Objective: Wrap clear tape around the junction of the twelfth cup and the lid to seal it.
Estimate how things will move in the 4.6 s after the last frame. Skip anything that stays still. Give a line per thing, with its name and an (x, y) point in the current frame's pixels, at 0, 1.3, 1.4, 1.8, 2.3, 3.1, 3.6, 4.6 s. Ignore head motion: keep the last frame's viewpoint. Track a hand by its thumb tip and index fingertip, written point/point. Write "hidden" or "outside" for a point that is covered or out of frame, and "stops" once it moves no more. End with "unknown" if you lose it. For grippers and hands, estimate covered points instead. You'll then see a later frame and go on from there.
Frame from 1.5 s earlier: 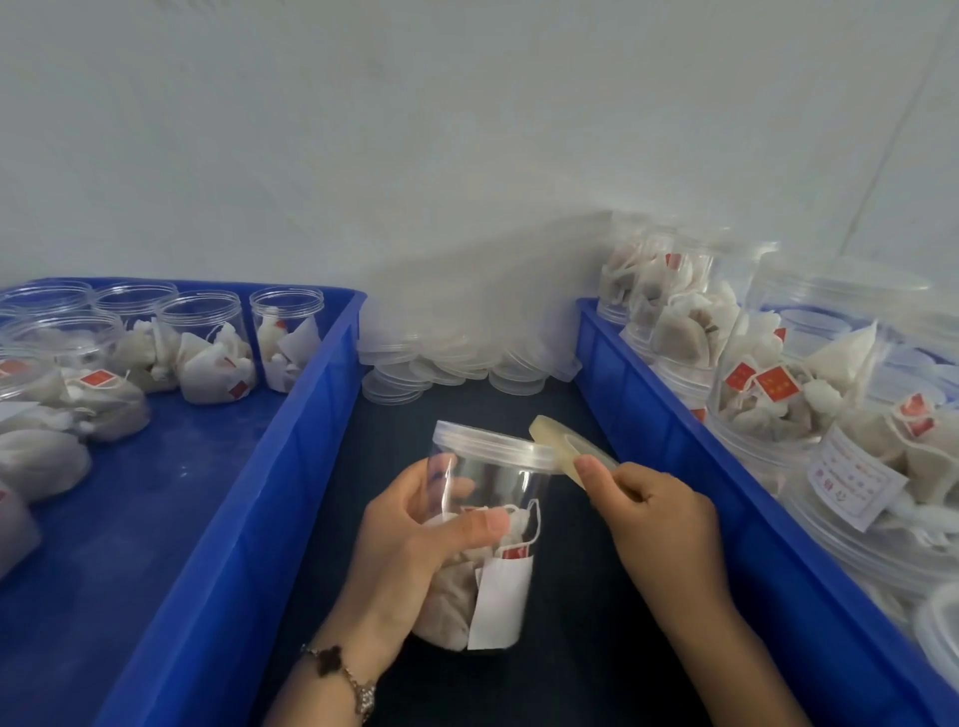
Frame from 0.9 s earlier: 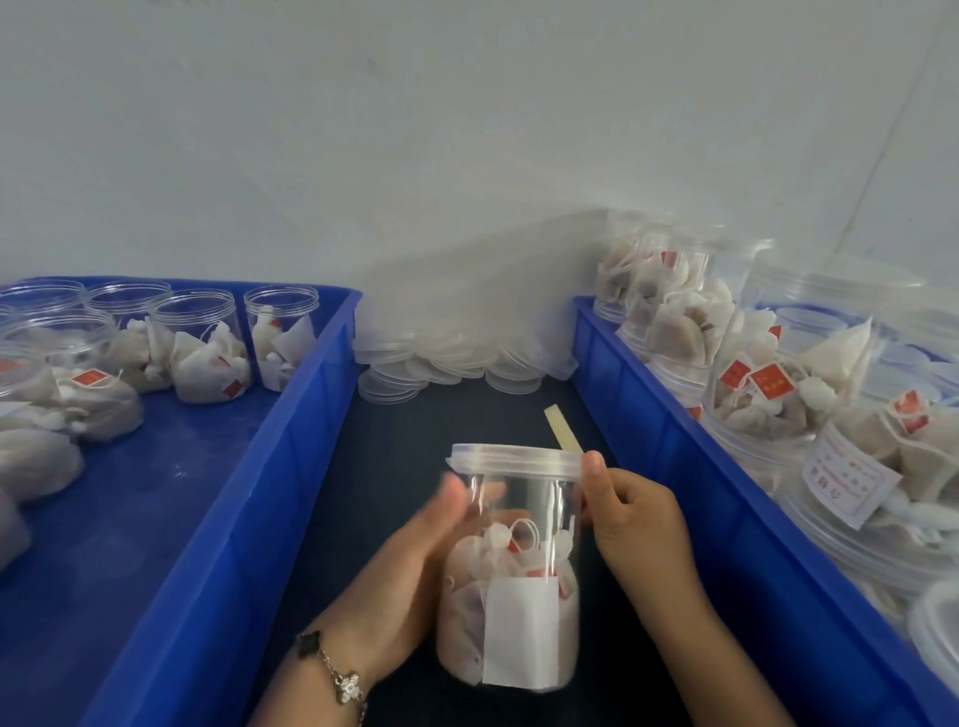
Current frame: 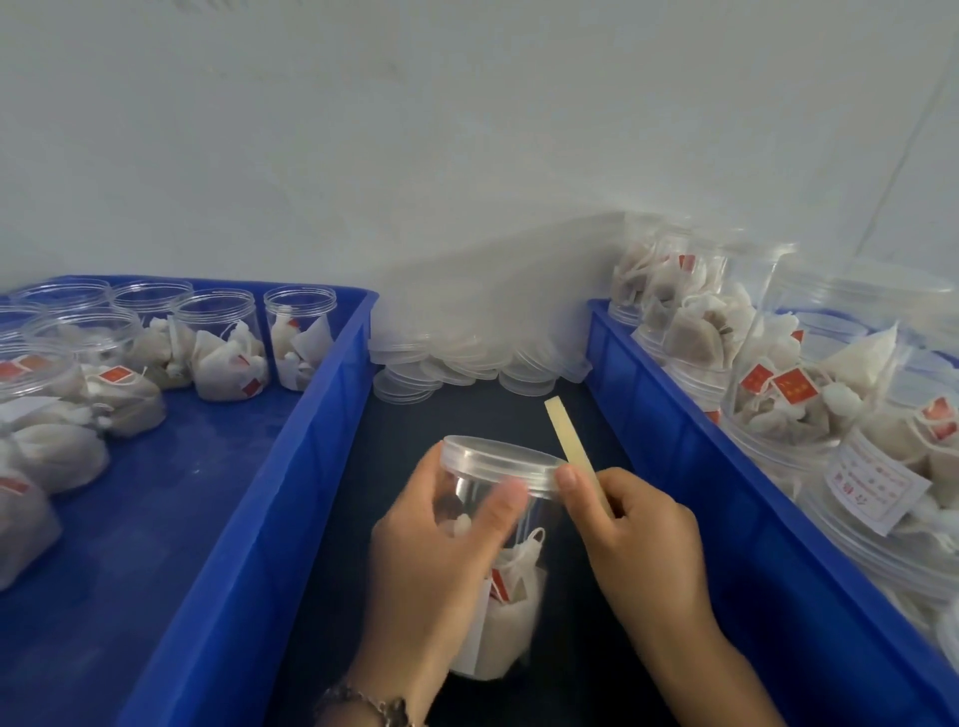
clear lidded cup of tea bags: (494, 558) (528, 590) (540, 595) (535, 592) (532, 562) (480, 560) (497, 576) (484, 567)
roll of clear tape: (577, 454) (549, 455) (550, 460) (557, 463) (573, 467) (589, 486) (583, 478) (577, 507)
left hand: (519, 474)/(507, 459) (556, 575)/(552, 481) (572, 576)/(570, 482) (496, 494)/(509, 435) (653, 580)/(448, 405) (523, 528)/(454, 432) (562, 557)/(485, 435) (565, 534)/(429, 412)
right hand: (568, 478)/(573, 516) (556, 491)/(553, 471) (551, 499)/(561, 496) (574, 492)/(574, 505) (576, 495)/(578, 511) (579, 514)/(569, 473) (586, 507)/(575, 472) (531, 521)/(540, 477)

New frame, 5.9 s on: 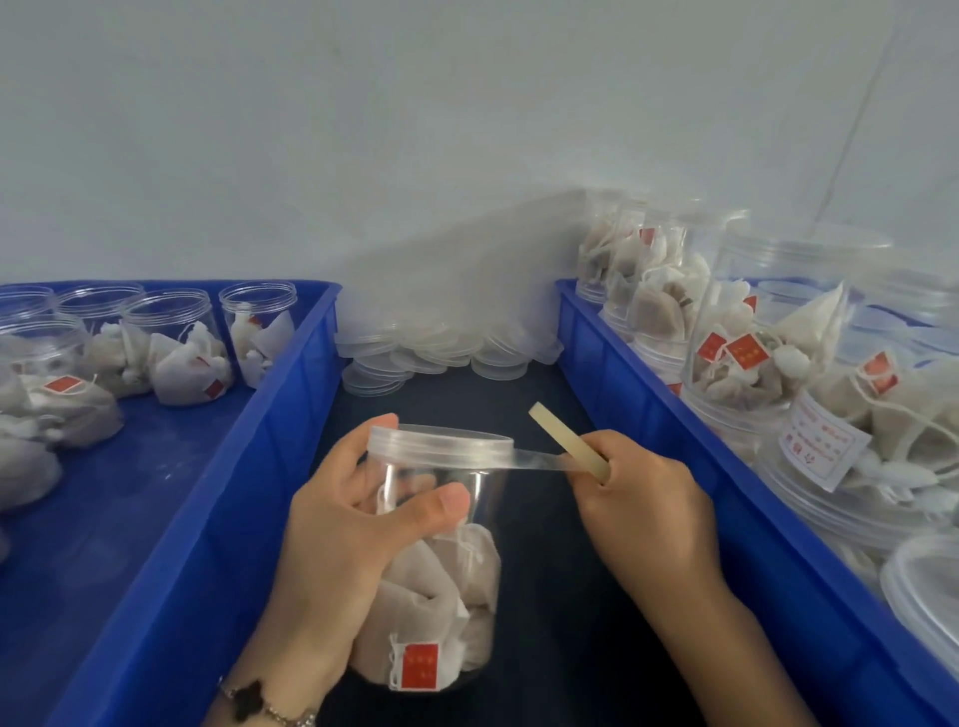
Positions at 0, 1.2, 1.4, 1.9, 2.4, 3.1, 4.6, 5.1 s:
clear lidded cup of tea bags: (432, 558) (447, 548) (423, 541) (415, 539) (430, 522) (433, 507) (444, 483) (468, 490)
roll of clear tape: (571, 444) (520, 461) (533, 463) (529, 474) (542, 448) (513, 431) (504, 407) (496, 414)
left hand: (491, 532)/(419, 416) (519, 529)/(423, 425) (498, 512)/(392, 430) (478, 507)/(364, 409) (500, 499)/(401, 443) (514, 486)/(409, 443) (485, 400)/(448, 412) (531, 460)/(480, 399)
right hand: (569, 449)/(565, 456) (511, 493)/(512, 377) (497, 504)/(538, 364) (488, 512)/(476, 421) (492, 475)/(512, 396) (483, 443)/(477, 390) (478, 413)/(471, 369) unknown

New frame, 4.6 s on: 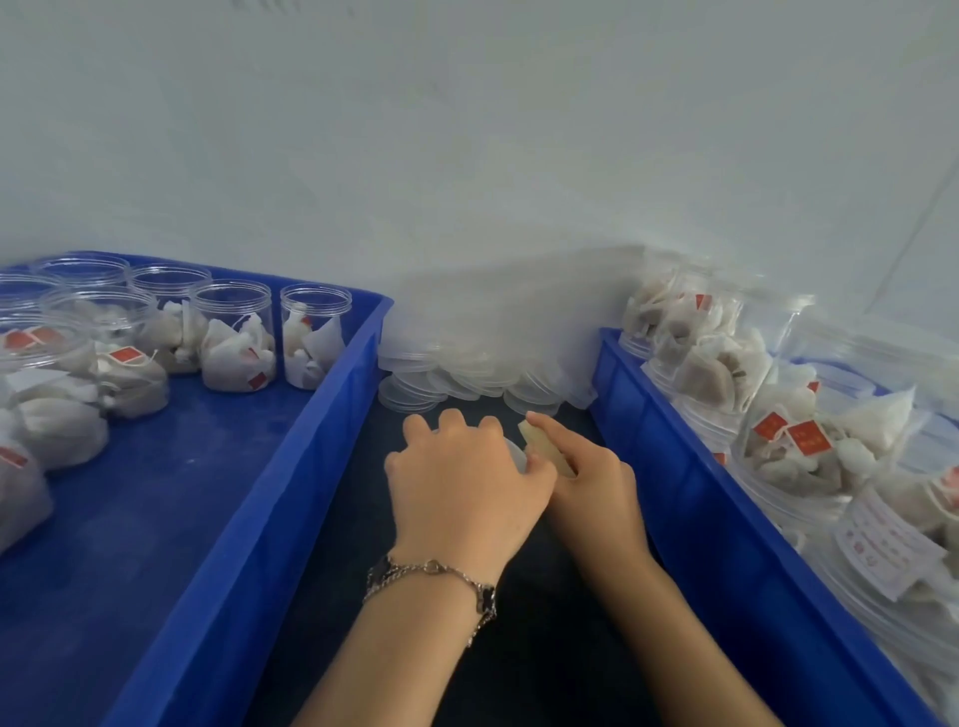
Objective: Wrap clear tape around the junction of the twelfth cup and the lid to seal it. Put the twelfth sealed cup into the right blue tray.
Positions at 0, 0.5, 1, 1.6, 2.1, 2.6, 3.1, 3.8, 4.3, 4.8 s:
clear lidded cup of tea bags: (482, 517) (505, 528) (489, 524) (490, 541) (486, 550) (487, 549) (486, 552) (486, 555) (689, 463) hidden
roll of clear tape: (548, 450) (543, 456) (537, 463) (538, 490) stops
left hand: (537, 441)/(494, 445) (574, 510)/(528, 439) (543, 452)/(482, 355) (445, 494)/(478, 462) (444, 493)/(474, 468) (436, 492)/(471, 467) (430, 469)/(474, 476) (403, 471)/(432, 451) unknown

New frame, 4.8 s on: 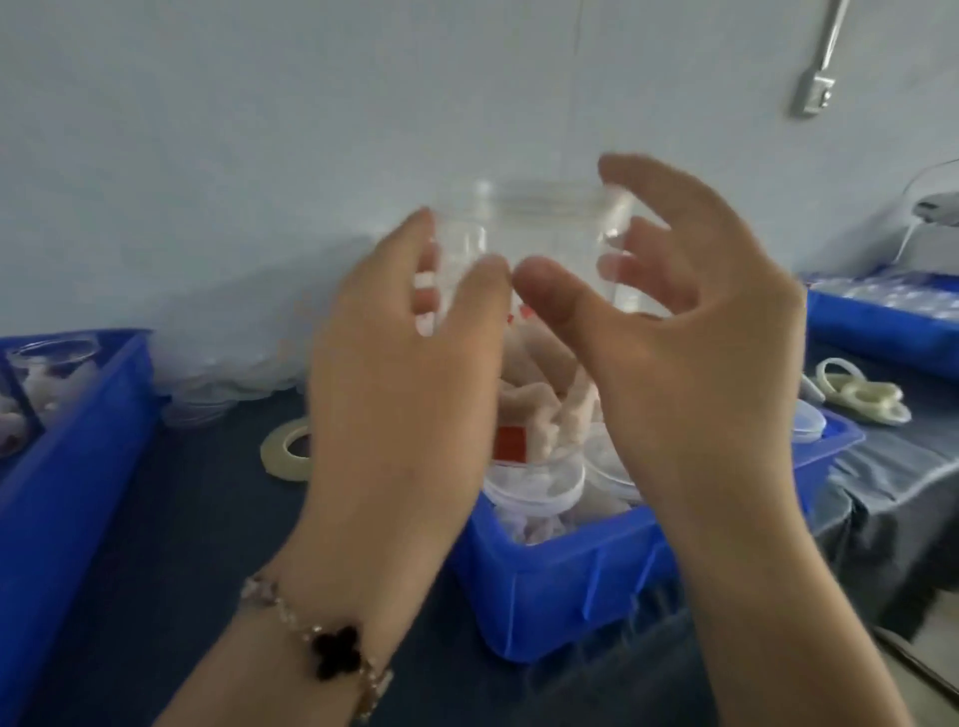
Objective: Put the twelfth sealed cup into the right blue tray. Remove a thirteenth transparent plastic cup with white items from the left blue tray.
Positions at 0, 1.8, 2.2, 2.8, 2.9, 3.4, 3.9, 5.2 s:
clear lidded cup of tea bags: (527, 322) hidden hidden hidden hidden hidden (463, 410) hidden
clear plastic cup of tea bags: hidden outside outside outside outside outside (25, 381) (205, 464)
left hand: (495, 254)/(465, 239) outside outside outside outside outside (64, 339)/outside (243, 466)/(146, 437)
right hand: (523, 225)/(562, 140) outside outside outside outside outside outside/(11, 311) (269, 462)/(243, 410)

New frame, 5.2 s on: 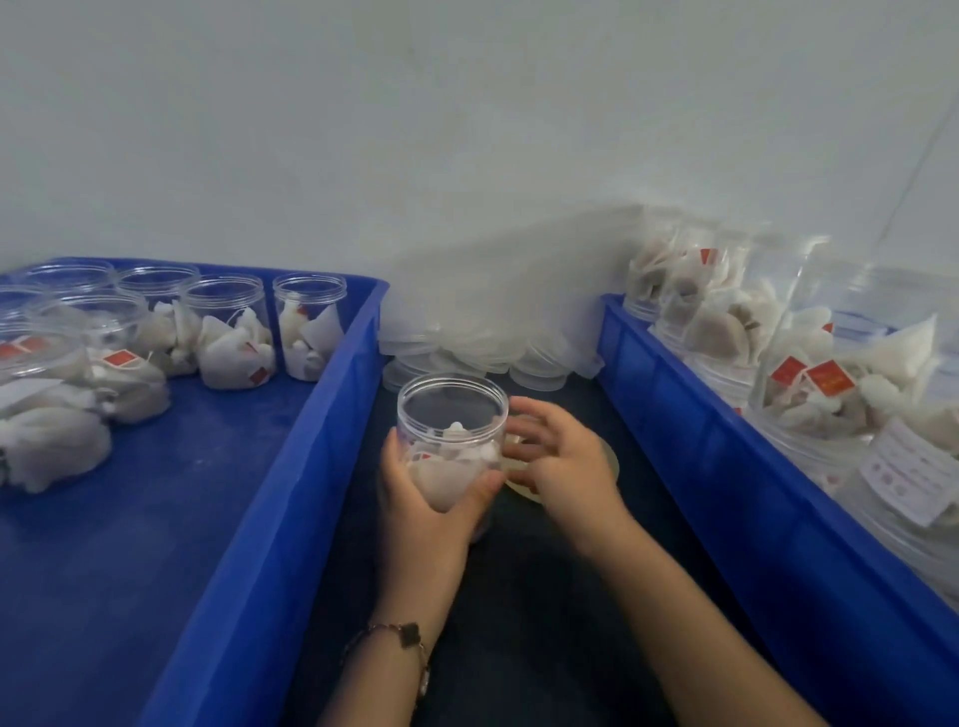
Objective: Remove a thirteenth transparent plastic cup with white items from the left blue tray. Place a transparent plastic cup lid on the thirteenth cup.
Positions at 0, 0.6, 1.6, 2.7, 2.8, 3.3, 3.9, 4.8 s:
clear plastic cup of tea bags: (451, 457) (451, 443) (453, 449) (472, 473) stops
transparent plastic lid: hidden hidden (587, 301) (472, 411) stops
left hand: (500, 477)/(396, 409) (501, 484)/(395, 410) (508, 467)/(401, 412) (533, 493)/(422, 439) (504, 472)/(430, 445) (533, 499)/(425, 438) (528, 493)/(428, 442) (504, 511)/(443, 456)
right hand: (519, 474)/(503, 402) (555, 348)/(581, 319) (600, 278)/(609, 261) (424, 439)/(500, 409) (406, 425)/(490, 414) (472, 451)/(468, 381) (430, 445)/(464, 310) (428, 422)/(448, 377)

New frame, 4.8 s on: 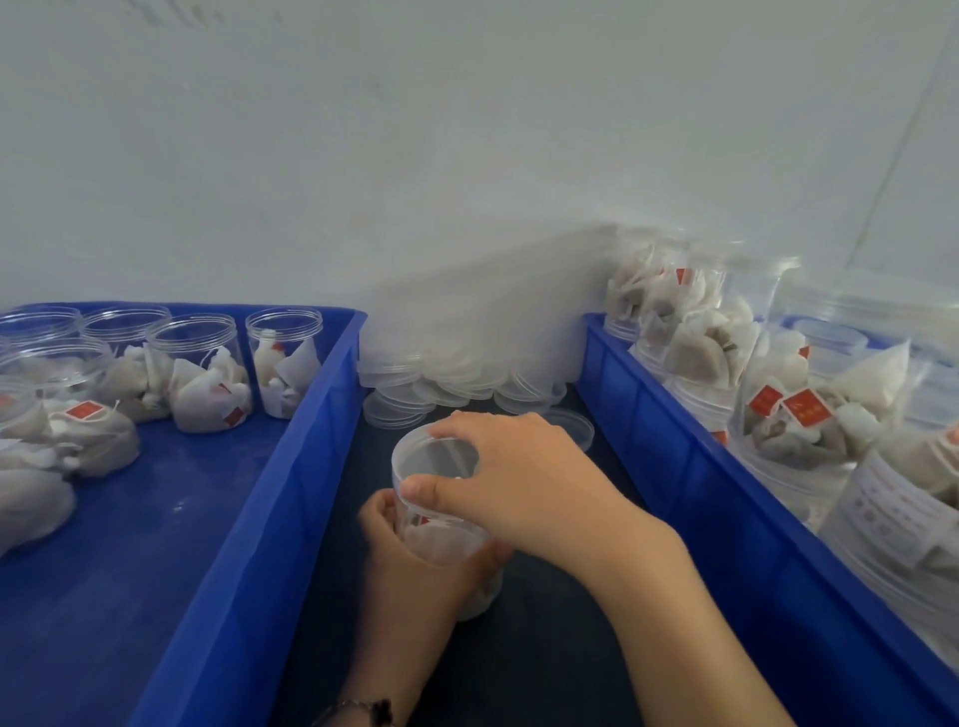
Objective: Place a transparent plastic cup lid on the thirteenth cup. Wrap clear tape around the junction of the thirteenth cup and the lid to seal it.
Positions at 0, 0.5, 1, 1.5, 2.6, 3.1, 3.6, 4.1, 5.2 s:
roll of clear tape: (525, 509) (525, 509) (525, 509) (525, 509) (556, 487) (599, 529) (583, 547) (570, 561) (582, 554)
left hand: (487, 553)/(420, 499) (511, 536)/(394, 486) (482, 528)/(416, 489) (510, 568)/(450, 499) (521, 554)/(426, 474) (590, 584)/(562, 499) (569, 563)/(575, 524) (558, 563)/(563, 570) (558, 572)/(542, 585)
right hand: (395, 474)/(420, 420) (430, 456)/(449, 382) (373, 488)/(423, 409) (386, 474)/(395, 411) (530, 488)/(544, 499) (581, 537)/(582, 546) (560, 534)/(576, 566) (552, 549)/(564, 560) (565, 546)/(558, 529)

